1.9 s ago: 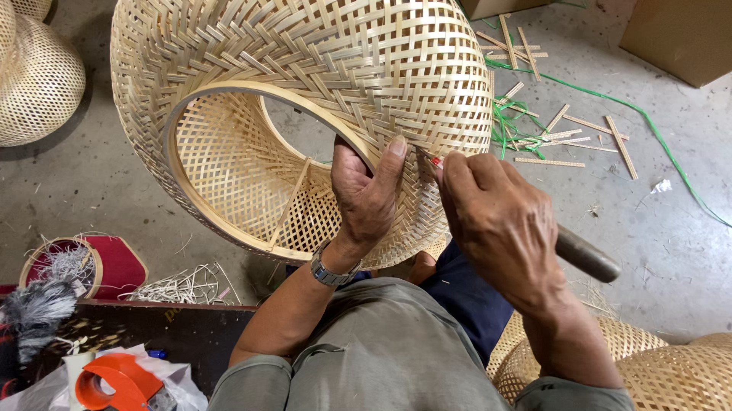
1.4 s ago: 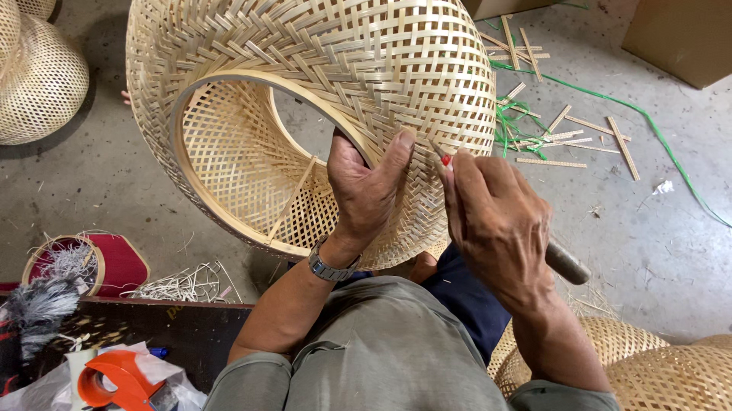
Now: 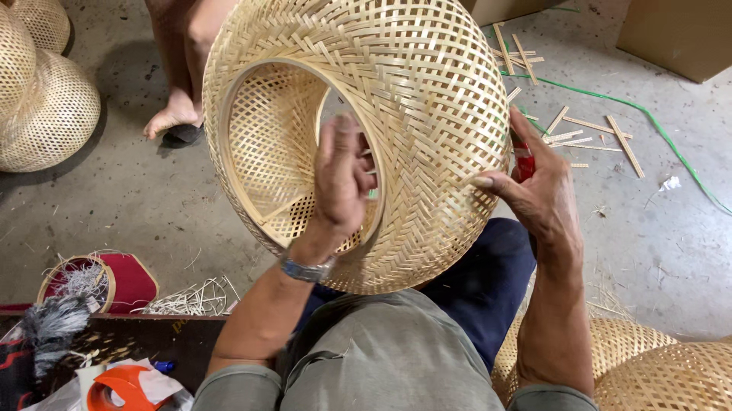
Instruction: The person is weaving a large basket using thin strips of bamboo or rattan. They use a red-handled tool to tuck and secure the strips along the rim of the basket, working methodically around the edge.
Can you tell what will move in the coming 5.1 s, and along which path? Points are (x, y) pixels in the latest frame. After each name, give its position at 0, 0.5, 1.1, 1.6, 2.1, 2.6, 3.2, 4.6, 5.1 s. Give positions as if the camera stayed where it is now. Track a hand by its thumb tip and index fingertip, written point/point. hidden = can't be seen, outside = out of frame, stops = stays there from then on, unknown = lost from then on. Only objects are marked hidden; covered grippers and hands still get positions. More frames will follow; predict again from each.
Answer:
large woven bamboo basket: (357, 135) (316, 104) (301, 111) (285, 110) (286, 113) (283, 116) (284, 114) stops
knife with red-wrapped handle: (526, 174) (508, 182) (490, 207) (484, 206) (482, 194) (469, 207) (466, 207) (476, 212) (491, 210)
left hand: (339, 126)/(343, 107) (358, 57)/(353, 53) (355, 82)/(327, 114) (364, 94)/(350, 100) (353, 113)/(337, 108) (378, 131)/(348, 119) (363, 136)/(355, 133) (385, 144)/(354, 121) (386, 147)/(355, 121)
right hand: (472, 180)/(517, 109) (463, 179)/(498, 124) (438, 184)/(451, 142) (427, 176)/(429, 162) (440, 170)/(442, 151) (414, 186)/(417, 165) (411, 186)/(412, 162) (423, 179)/(425, 160) (424, 189)/(421, 166)

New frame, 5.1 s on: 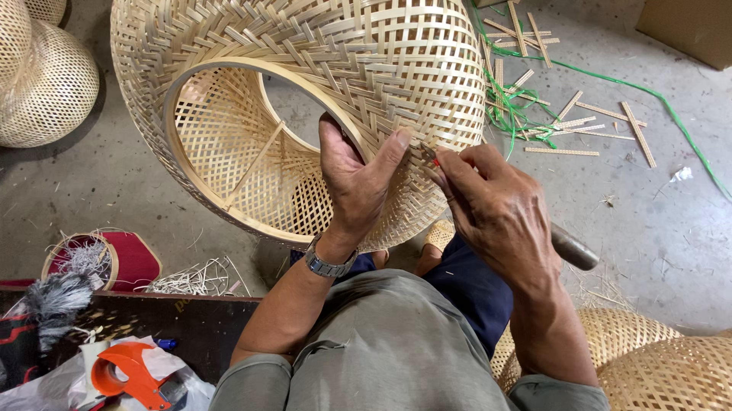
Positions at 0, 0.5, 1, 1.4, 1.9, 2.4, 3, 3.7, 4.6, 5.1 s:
large woven bamboo basket: (297, 91) (288, 90) (283, 91) (281, 94) (287, 94) (284, 99) (276, 99) stops
knife with red-wrapped handle: (508, 205) (470, 200) (476, 204) (528, 167) (480, 200) (474, 193) (479, 207) (485, 205) (464, 206) (464, 196)
left hand: (399, 134)/(367, 105) (398, 123)/(360, 98) (397, 121)/(359, 100) (380, 116)/(352, 95) (379, 111)/(352, 90) (383, 116)/(358, 97) (393, 124)/(358, 106) (395, 127)/(359, 107) (402, 127)/(366, 111) (404, 129)/(367, 113)
right hand: (438, 180)/(436, 156) (429, 178)/(456, 120) (416, 172)/(423, 125) (516, 114)/(532, 72) (426, 178)/(449, 121) (419, 169)/(448, 137) (424, 169)/(434, 163) (431, 163)/(445, 174) (421, 169)/(432, 155) (414, 172)/(422, 138)

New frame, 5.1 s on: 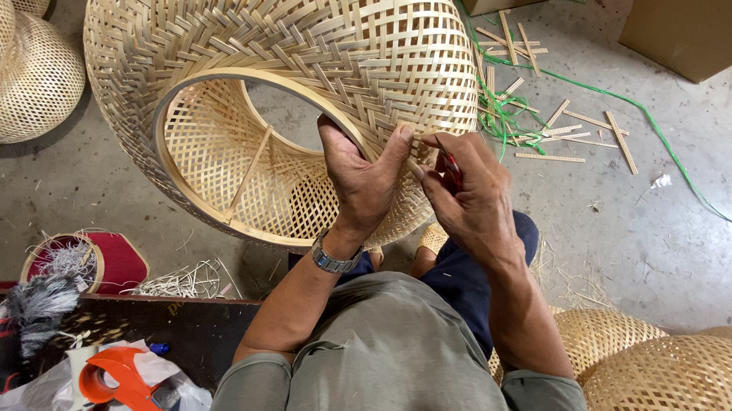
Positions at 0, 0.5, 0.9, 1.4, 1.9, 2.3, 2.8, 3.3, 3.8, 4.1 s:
large woven bamboo basket: (281, 94) (281, 93) (278, 92) (280, 93) (282, 96) (282, 95) (283, 95) (288, 100) (294, 100) (300, 100)
knife with red-wrapped handle: (463, 196) (461, 189) (488, 199) (479, 203) (490, 201) (478, 204) (478, 206) (514, 190) (522, 184) (518, 180)
left hand: (405, 129)/(370, 112) (400, 127)/(369, 106) (376, 114)/(349, 87) (380, 123)/(357, 97) (384, 129)/(363, 106) (399, 134)/(378, 122) (394, 127)/(369, 119) (387, 137)/(362, 123) (387, 139)/(366, 126) (387, 137)/(366, 119)
right hand: (415, 172)/(423, 138) (414, 165)/(423, 135) (471, 166)/(465, 131) (424, 172)/(432, 150) (429, 165)/(429, 150) (420, 173)/(430, 147) (426, 175)/(435, 134) (449, 167)/(468, 111) (444, 170)/(445, 106) (440, 165)/(433, 120)

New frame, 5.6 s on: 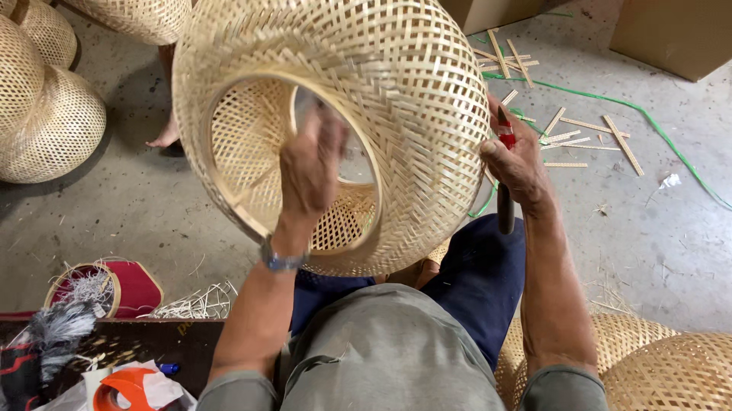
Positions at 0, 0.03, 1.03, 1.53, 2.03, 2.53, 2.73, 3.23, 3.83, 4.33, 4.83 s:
large woven bamboo basket: (329, 123) (331, 124) (287, 104) (290, 101) (271, 107) (266, 106) (273, 112) (301, 123) (308, 125) (292, 104) (292, 110)
knife with red-wrapped handle: (506, 171) (506, 171) (452, 266) (486, 220) (433, 201) (436, 201) (479, 186) (508, 176) (501, 169) (477, 201) (466, 215)
left hand: (335, 121)/(341, 112) (331, 109)/(333, 89) (345, 93)/(326, 72) (366, 105)/(304, 55) (365, 103)/(306, 76) (368, 105)/(311, 77) (362, 99)/(308, 68) (376, 94)/(339, 60) (376, 100)/(341, 61) (344, 90)/(330, 60) (373, 102)/(357, 91)
right hand: (474, 135)/(474, 81) (473, 139)/(474, 81) (459, 219)/(447, 219) (489, 174)/(492, 147) (399, 178)/(429, 122) (400, 171)/(409, 124) (430, 158)/(440, 113) (428, 174)/(414, 126) (451, 141)/(437, 107) (453, 156)/(459, 122) (438, 177)/(456, 137)

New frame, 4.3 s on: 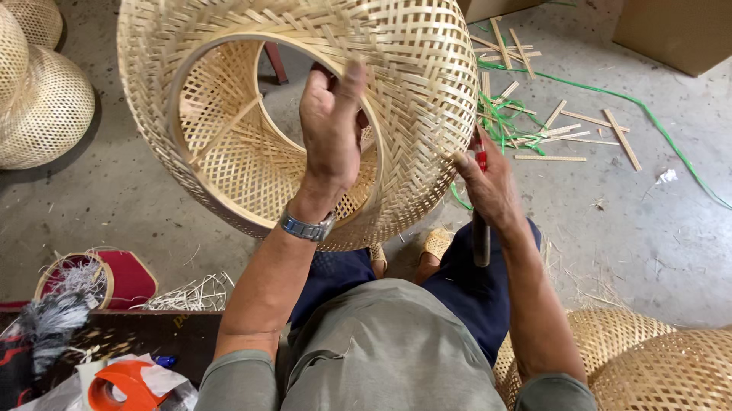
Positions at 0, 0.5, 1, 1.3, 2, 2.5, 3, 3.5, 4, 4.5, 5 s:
large woven bamboo basket: (299, 91) (299, 98) (296, 95) (291, 95) (296, 95) (296, 95) (303, 94) (297, 98) (298, 99) (296, 101) (303, 107)
knife with red-wrapped handle: (480, 196) (470, 210) (510, 199) (490, 196) (490, 200) (478, 197) (465, 195) (443, 196) (454, 189) (459, 186) (461, 205)
left hand: (354, 78)/(339, 48) (383, 92)/(367, 80) (383, 109)/(371, 93) (381, 111)/(367, 89) (389, 112)/(373, 90) (380, 112)/(367, 92) (385, 110)/(371, 92) (381, 109)/(368, 93) (384, 117)/(375, 104) (381, 120)/(362, 95) (381, 123)/(364, 98)
right hand: (459, 150)/(466, 117) (443, 170)/(462, 132) (451, 177)/(467, 125) (428, 178)/(449, 110) (426, 178)/(419, 132) (509, 122)/(521, 86) (419, 173)/(426, 145) (408, 178)/(419, 138) (414, 165)/(418, 145) (420, 158)/(433, 140) (417, 166)/(421, 150)

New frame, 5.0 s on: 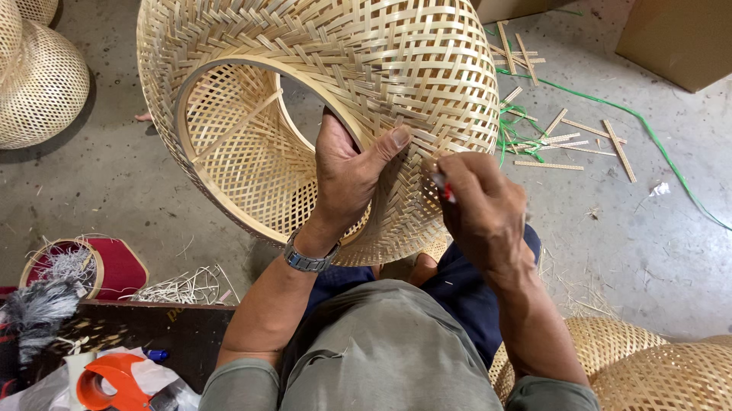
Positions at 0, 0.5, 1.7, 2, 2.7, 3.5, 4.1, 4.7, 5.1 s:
large woven bamboo basket: (318, 108) (334, 111) (305, 105) (303, 106) stops
knife with red-wrapped handle: (475, 217) (513, 197) (503, 200) (499, 200) (511, 213) (500, 212) (511, 217) (507, 217) (502, 217)
left hand: (400, 130)/(381, 102) (342, 95)/(354, 94) (383, 88)/(362, 60) (388, 97)/(367, 73) (408, 123)/(375, 86) (408, 130)/(378, 95) (405, 130)/(380, 106) stops
right hand: (430, 174)/(436, 158) (484, 166)/(514, 117) (467, 166)/(498, 127) (453, 159)/(482, 107) (442, 174)/(461, 176) (442, 169)/(456, 173) (446, 176)/(455, 168) (446, 173)/(461, 177) (444, 178)/(455, 171)

